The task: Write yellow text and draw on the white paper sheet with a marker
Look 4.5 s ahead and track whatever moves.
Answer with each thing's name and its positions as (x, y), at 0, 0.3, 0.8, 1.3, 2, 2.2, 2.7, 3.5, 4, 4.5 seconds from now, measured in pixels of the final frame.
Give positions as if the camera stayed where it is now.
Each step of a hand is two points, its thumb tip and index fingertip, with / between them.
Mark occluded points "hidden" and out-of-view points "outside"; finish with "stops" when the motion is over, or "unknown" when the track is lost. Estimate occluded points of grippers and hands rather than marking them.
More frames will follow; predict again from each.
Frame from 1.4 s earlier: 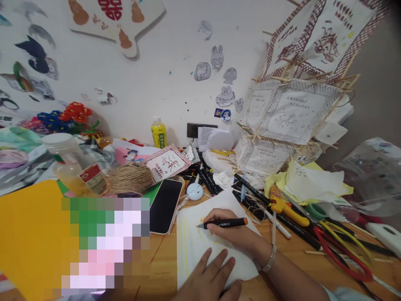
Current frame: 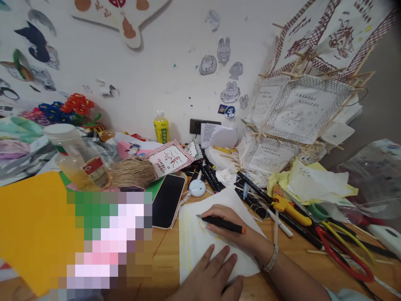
black marker with orange end: (222, 223) (223, 223) (223, 223) (225, 221) (225, 221) (224, 223) (231, 213) (228, 226) stops
left hand: (237, 284)/(240, 277) (238, 283)/(240, 277) (237, 283)/(240, 277) (238, 282)/(240, 277) (238, 284)/(240, 276) (238, 284)/(241, 276) (242, 295)/(240, 286) (238, 290)/(233, 282) stops
right hand: (208, 227)/(201, 217) (207, 227)/(201, 218) (208, 225)/(202, 218) (209, 223)/(205, 220) (210, 224)/(205, 221) (209, 225)/(204, 220) (214, 213)/(209, 211) (207, 232)/(207, 233) (208, 232)/(209, 234) (210, 234)/(209, 236)

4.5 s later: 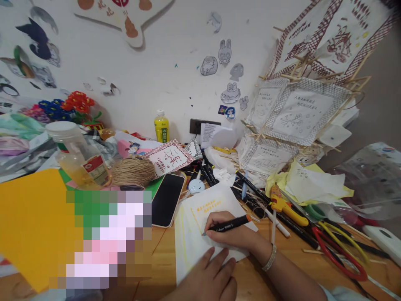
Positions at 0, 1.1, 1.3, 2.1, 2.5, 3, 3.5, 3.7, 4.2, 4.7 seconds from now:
left hand: (235, 286)/(230, 281) (235, 287)/(230, 272) (235, 287)/(230, 272) (235, 289)/(230, 277) (235, 288)/(230, 277) (233, 284)/(231, 275) (234, 288)/(231, 278) (234, 294)/(234, 288) stops
right hand: (209, 233)/(208, 235) (207, 231)/(208, 234) (208, 232)/(209, 236) (209, 234)/(210, 239) (209, 233)/(211, 237) (210, 235)/(213, 239) stops

